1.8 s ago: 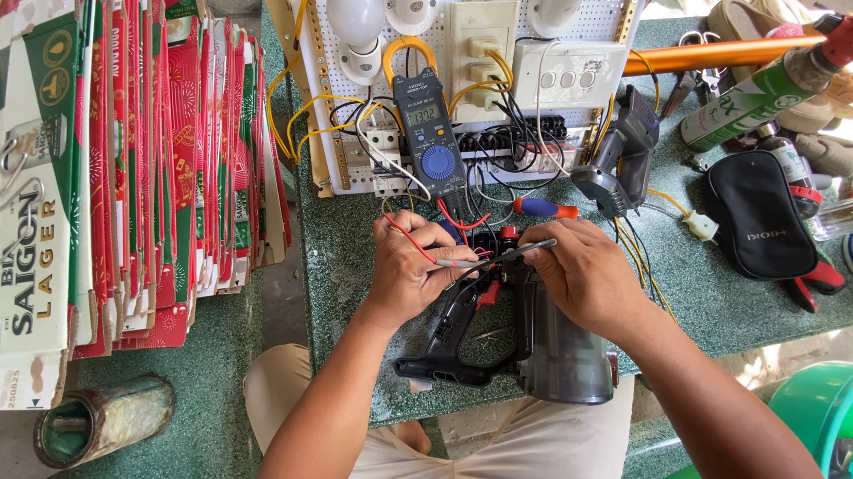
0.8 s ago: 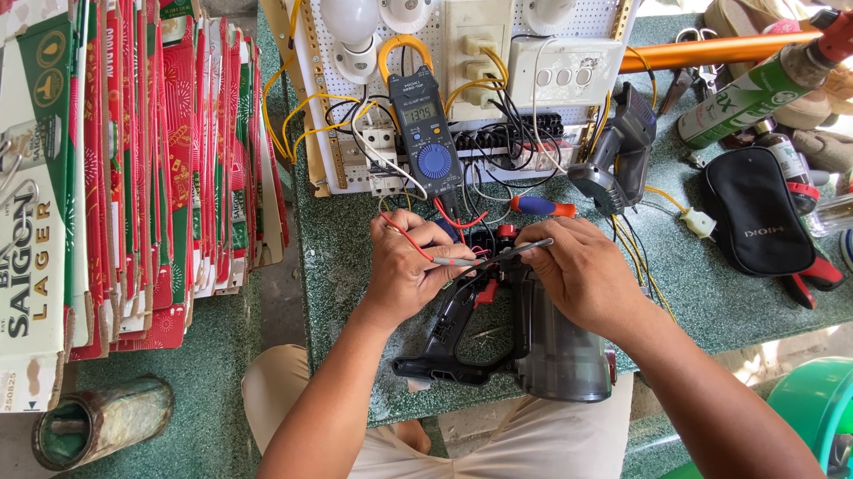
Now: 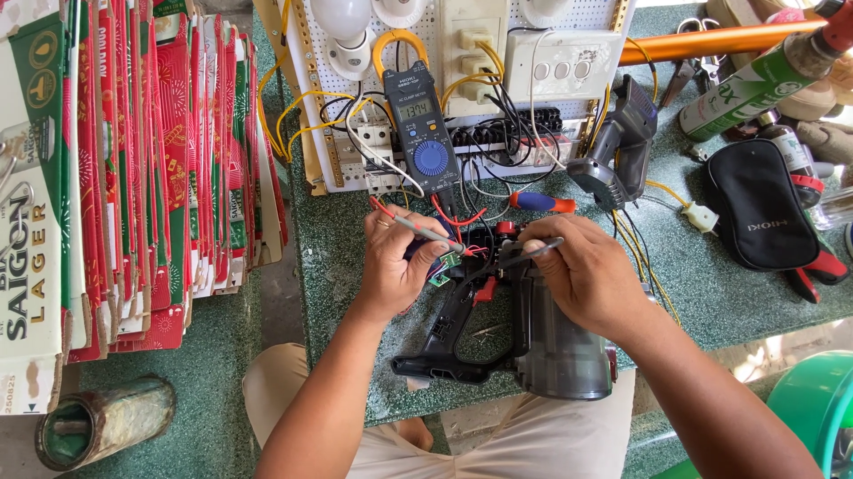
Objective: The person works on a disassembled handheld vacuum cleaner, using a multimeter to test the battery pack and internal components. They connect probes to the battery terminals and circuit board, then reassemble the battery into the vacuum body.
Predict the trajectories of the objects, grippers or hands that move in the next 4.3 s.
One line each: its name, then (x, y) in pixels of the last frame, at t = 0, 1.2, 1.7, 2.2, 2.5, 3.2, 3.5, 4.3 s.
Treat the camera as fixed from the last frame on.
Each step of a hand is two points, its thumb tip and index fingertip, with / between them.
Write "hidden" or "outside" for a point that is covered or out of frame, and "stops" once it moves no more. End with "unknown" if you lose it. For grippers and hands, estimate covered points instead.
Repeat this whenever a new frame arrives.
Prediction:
grey test probe with red lead: (431, 234) (414, 223) (416, 223) (415, 224) (416, 226) (408, 220) (410, 220) (415, 224)
grey test probe with black lead: (533, 253) (692, 390) (742, 390) (768, 374) (784, 363) (827, 337) (813, 362) (607, 380)
left hand: (447, 242)/(446, 238) (427, 229)/(432, 229) (430, 230)/(433, 231) (429, 232)/(433, 227) (429, 233)/(434, 231) (416, 227)/(427, 230) (419, 227)/(428, 232) (423, 230)/(432, 228)
right hand: (532, 236)/(520, 234) (708, 411)/(711, 402) (757, 408)/(758, 401) outside/(796, 366) (838, 354)/(764, 361) (821, 367)/(801, 347) (807, 375)/(802, 349) (607, 394)/(585, 356)

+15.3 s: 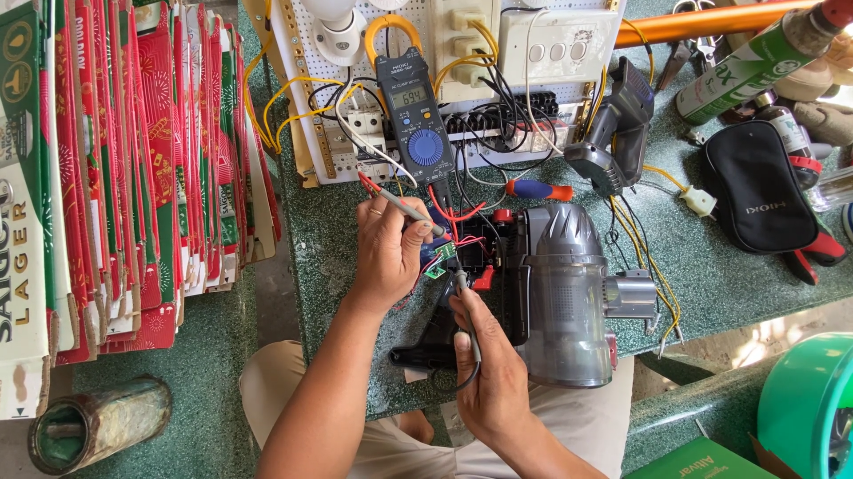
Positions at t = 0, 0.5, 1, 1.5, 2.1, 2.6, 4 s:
grey test probe with black lead: (469, 313) (467, 313) (467, 313) (469, 314) (470, 313) (470, 313) (468, 335)
right hand: (464, 338)/(468, 293) (464, 339)/(467, 295) (462, 340)/(465, 297) (465, 341)/(468, 295) (467, 340)/(468, 294) (467, 339)/(470, 294) (469, 361)/(464, 312)

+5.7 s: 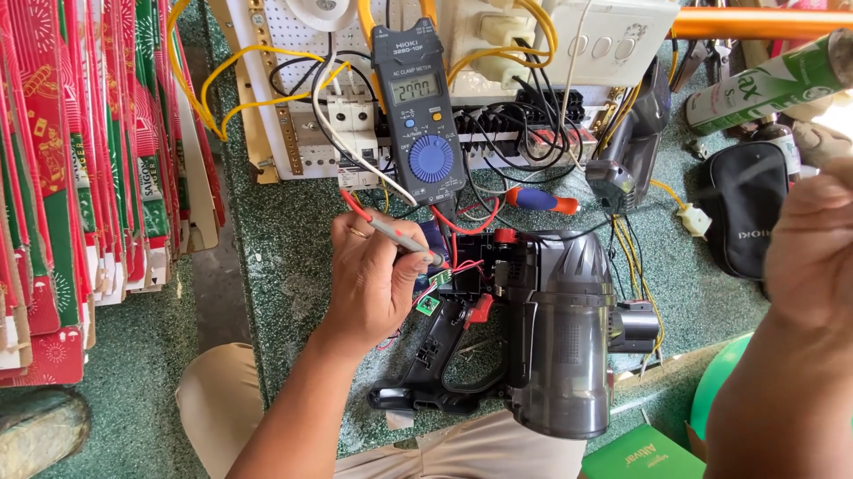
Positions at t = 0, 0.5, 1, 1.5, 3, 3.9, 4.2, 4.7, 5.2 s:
grey test probe with black lead: hidden (594, 288) (562, 287) stops

